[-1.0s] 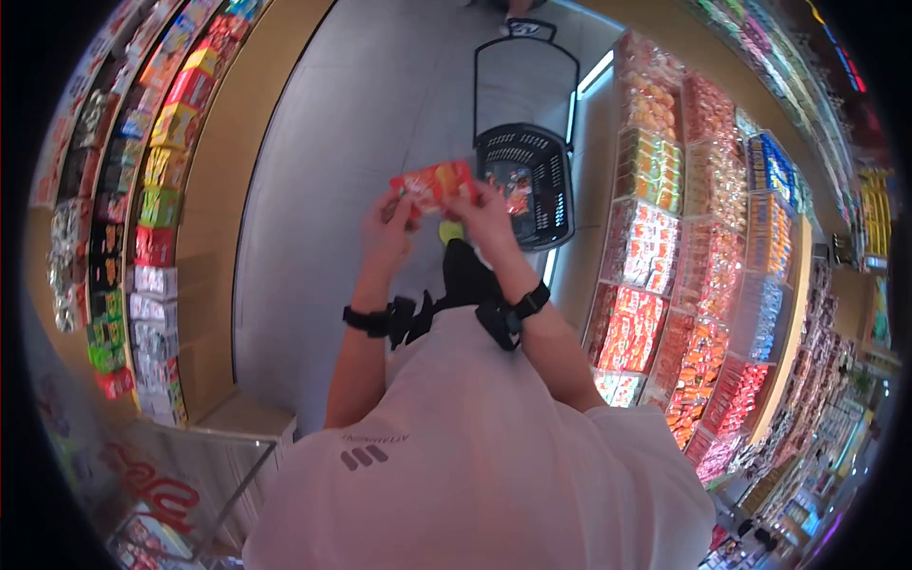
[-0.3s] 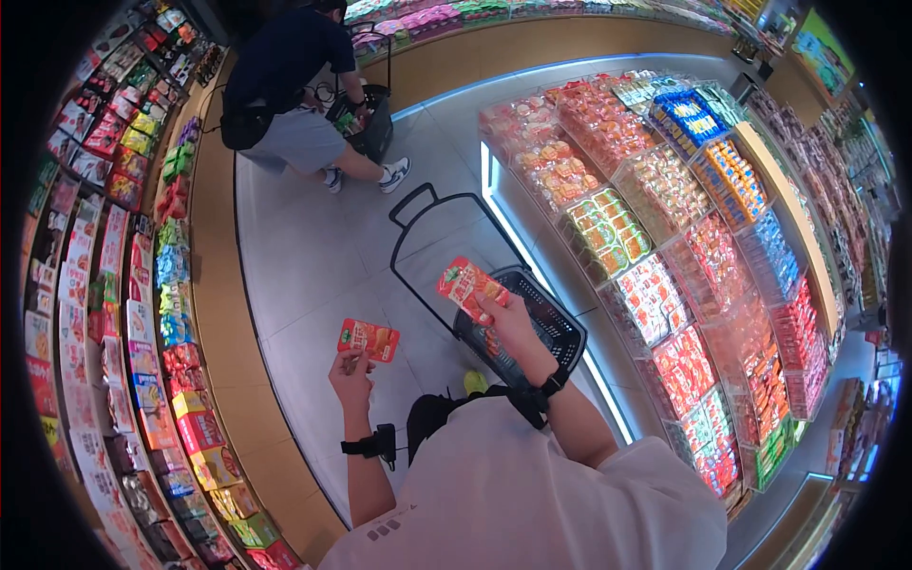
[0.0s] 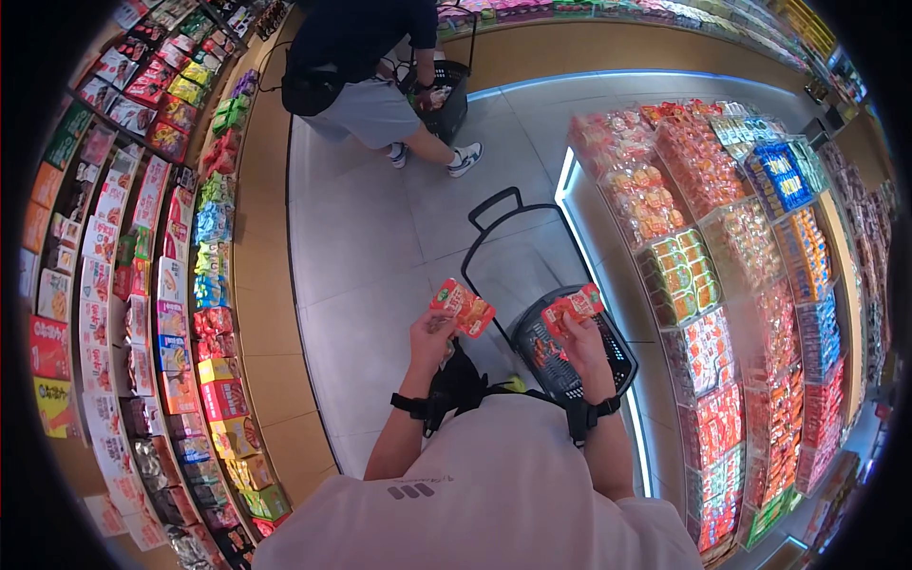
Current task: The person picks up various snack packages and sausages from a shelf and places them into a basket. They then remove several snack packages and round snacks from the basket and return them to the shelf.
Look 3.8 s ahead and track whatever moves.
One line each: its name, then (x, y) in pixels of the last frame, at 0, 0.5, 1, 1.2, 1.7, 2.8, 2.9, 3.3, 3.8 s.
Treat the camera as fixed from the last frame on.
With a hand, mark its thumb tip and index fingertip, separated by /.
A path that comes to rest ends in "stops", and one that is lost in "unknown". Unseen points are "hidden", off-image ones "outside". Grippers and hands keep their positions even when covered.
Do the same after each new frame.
red snack packet: (463, 308) (374, 188) (443, 162) (500, 155) (597, 150) (631, 125) (622, 123) (616, 130) (628, 136)
red snack packet: (573, 309) (462, 234) (485, 263) (508, 293) (625, 268) (658, 169) (655, 165) (662, 175) (649, 209)
left hand: (454, 320)/(452, 315) (363, 193)/(365, 192) (433, 159)/(436, 158) (490, 151)/(492, 150) (589, 142)/(593, 143) (628, 120)/(631, 116) (619, 118)/(622, 114) (613, 124)/(617, 118) (630, 131)/(636, 127)
right hand: (563, 314)/(560, 304) (457, 235)/(460, 233) (480, 263)/(487, 265) (500, 290)/(508, 293) (620, 266)/(618, 267) (659, 171)/(650, 174) (657, 168)/(648, 170) (662, 178)/(652, 178) (648, 208)/(642, 211)

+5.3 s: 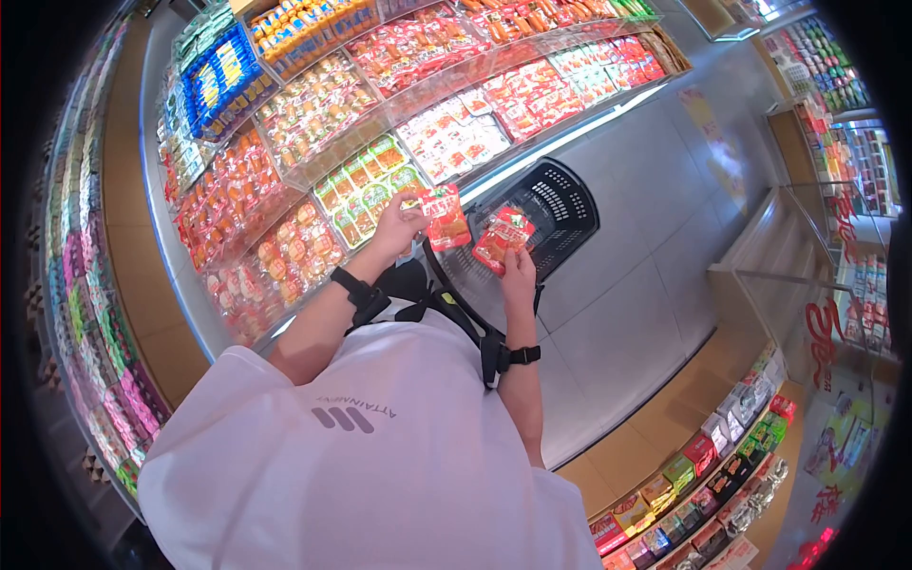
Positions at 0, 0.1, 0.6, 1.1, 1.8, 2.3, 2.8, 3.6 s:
red snack packet: (445, 218) (456, 199) hidden hidden hidden hidden hidden hidden
red snack packet: (503, 238) (514, 236) (573, 234) (562, 100) (538, 95) hidden hidden hidden
small wrapped sausage: hidden hidden hidden (474, 110) (448, 129) (434, 116) hidden hidden
black wheeled shopping basket: (530, 228) (530, 228) (530, 228) (530, 228) (530, 228) (530, 228) (595, 172) (584, 179)
left hand: (432, 219)/(423, 201) (440, 200)/(430, 180) (526, 106)/(514, 101) (451, 83)/(480, 87) (445, 124)/(431, 106) (425, 110)/(417, 110) (338, 78)/(328, 81) (416, 71)/(409, 78)
right hand: (510, 247)/(502, 245) (521, 248)/(512, 244) (581, 239)/(573, 239) (571, 100)/(575, 104) (542, 102)/(542, 86) (542, 115)/(542, 101) (575, 197)/(578, 207) (569, 210)/(577, 213)

